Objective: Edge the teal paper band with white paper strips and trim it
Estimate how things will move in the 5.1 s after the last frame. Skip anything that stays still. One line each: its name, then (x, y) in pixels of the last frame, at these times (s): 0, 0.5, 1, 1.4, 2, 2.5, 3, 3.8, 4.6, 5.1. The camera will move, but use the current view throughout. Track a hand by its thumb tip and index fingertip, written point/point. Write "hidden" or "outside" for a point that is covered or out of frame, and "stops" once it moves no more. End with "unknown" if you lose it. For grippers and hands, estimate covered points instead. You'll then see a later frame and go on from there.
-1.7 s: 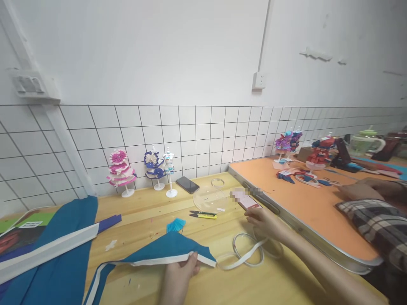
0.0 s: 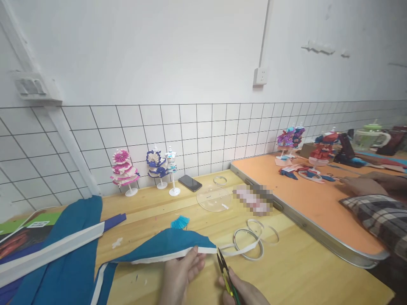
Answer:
teal paper band with white edge: (153, 249) (151, 246) (150, 243) (148, 242) (144, 242) (143, 241) (141, 240) (133, 237) stops
yellow and green thread snips: (227, 278) (223, 274) (215, 281) (213, 269) (214, 267) (215, 269) (212, 274) (234, 273) (256, 244) (234, 222)
thin roll of white tape: (248, 244) (248, 244) (248, 244) (248, 244) (248, 244) (248, 244) (248, 244) (248, 244) (262, 258) (261, 254)
curly white paper strip: (256, 238) (256, 238) (256, 238) (256, 238) (256, 238) (256, 238) (256, 238) (256, 238) (249, 231) (233, 240)
left hand: (201, 245)/(195, 245) (196, 246)/(193, 245) (191, 243)/(190, 243) (189, 243)/(189, 241) (187, 242)/(186, 241) (186, 242)/(185, 240) (184, 240)/(182, 240) (174, 235)/(172, 231) (176, 236)/(175, 233) (178, 237)/(176, 235)
right hand: (224, 265)/(219, 287) (220, 261)/(215, 281) (213, 268)/(207, 296) (212, 255)/(204, 269) (216, 254)/(206, 269) (215, 255)/(206, 272) (210, 259)/(202, 281) (229, 291)/(225, 273) (257, 247)/(261, 252) (237, 226)/(241, 223)

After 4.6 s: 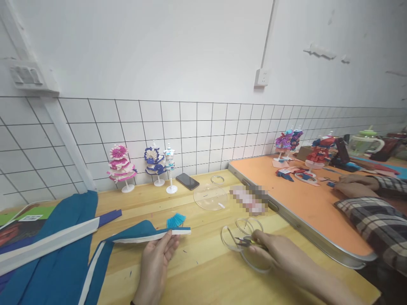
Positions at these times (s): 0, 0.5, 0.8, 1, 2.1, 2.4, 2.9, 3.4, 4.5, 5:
teal paper band with white edge: (130, 232) (128, 234) (128, 234) (127, 235) (124, 239) (137, 243) (160, 241) (160, 239) hidden hidden
yellow and green thread snips: (251, 242) (229, 221) (228, 221) (227, 222) (240, 259) (249, 294) (277, 269) (309, 239) (33, 87) hidden
curly white paper strip: (245, 229) (230, 238) (232, 237) (231, 238) (231, 238) (240, 236) (262, 251) (303, 279) (80, 241) hidden
left hand: (171, 233)/(170, 230) (173, 234)/(171, 232) (174, 235)/(171, 232) (173, 235)/(171, 233) (177, 234)/(174, 233) (196, 239)/(196, 234) (233, 247)/(223, 228) (231, 245)/(221, 232) unknown
right hand: (251, 245)/(254, 251) (232, 225)/(236, 222) (231, 223)/(233, 220) (229, 223)/(233, 221) (240, 262)/(236, 267) (248, 290)/(254, 298) unknown

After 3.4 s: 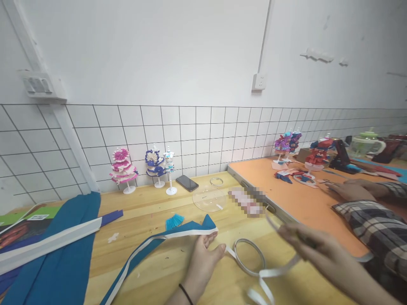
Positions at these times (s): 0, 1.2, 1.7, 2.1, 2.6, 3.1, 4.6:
teal paper band with white edge: (159, 237) hidden hidden hidden (146, 250) (147, 241) (146, 244)
yellow and green thread snips: (299, 239) (76, 108) hidden outside (242, 277) (253, 245) (241, 255)
thin roll of white tape: (249, 257) (249, 257) (249, 257) (249, 257) (249, 257) (268, 246) (271, 247)
curly white paper strip: (280, 269) (67, 240) hidden hidden hidden hidden hidden
right hand: (283, 237)/(277, 241) (52, 128)/(68, 136) unknown

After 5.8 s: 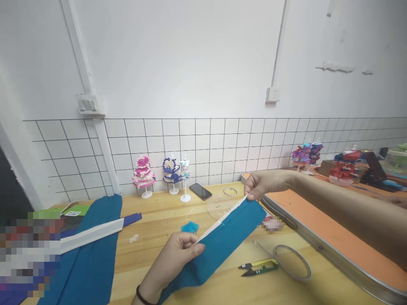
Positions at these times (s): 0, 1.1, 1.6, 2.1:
teal paper band with white edge: (207, 258) (206, 279) (198, 263) (195, 260)
left hand: (206, 246)/(200, 256) (205, 282)/(201, 298) (203, 257)/(196, 269) (196, 261)/(194, 273)
right hand: (251, 200)/(249, 201) (253, 192)/(255, 193) (259, 199)/(248, 200) (249, 208)/(245, 212)

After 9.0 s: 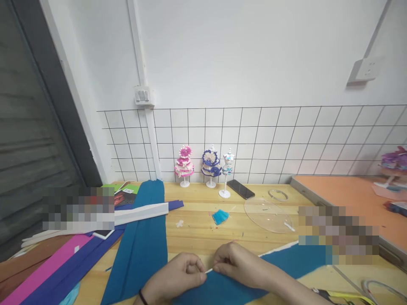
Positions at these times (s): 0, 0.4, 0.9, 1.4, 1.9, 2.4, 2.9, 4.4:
teal paper band with white edge: (232, 290) (243, 277) (235, 268) (228, 252) (229, 255) (240, 257) (236, 252) (261, 282)
left hand: (204, 277)/(205, 280) (195, 272)/(199, 263) (196, 249)/(191, 252) (175, 227)/(173, 228) (163, 223)/(160, 221) (163, 226)/(160, 222) (163, 226)/(160, 224) (188, 239)/(181, 243)
right hand: (218, 267)/(217, 276) (227, 254)/(227, 264) (227, 245)/(229, 259) (233, 244)/(233, 249) (279, 268)/(274, 262) (318, 270)/(312, 270) (317, 256)/(315, 261) (344, 274)/(335, 268)

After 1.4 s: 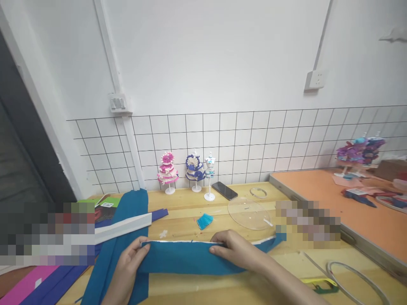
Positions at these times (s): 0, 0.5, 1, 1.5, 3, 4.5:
teal paper band with white edge: (207, 258) (209, 261) (219, 262) (217, 257) (240, 284) (203, 299)
left hand: (152, 241)/(151, 242) (139, 238)/(138, 236) (140, 241)/(138, 237) (142, 240)/(139, 239) (168, 251)/(161, 256) (141, 238)/(142, 233)
right hand: (212, 249)/(214, 254) (255, 266)/(252, 261) (288, 263)/(285, 263) (288, 249)/(288, 254) (313, 261)/(305, 257) unknown

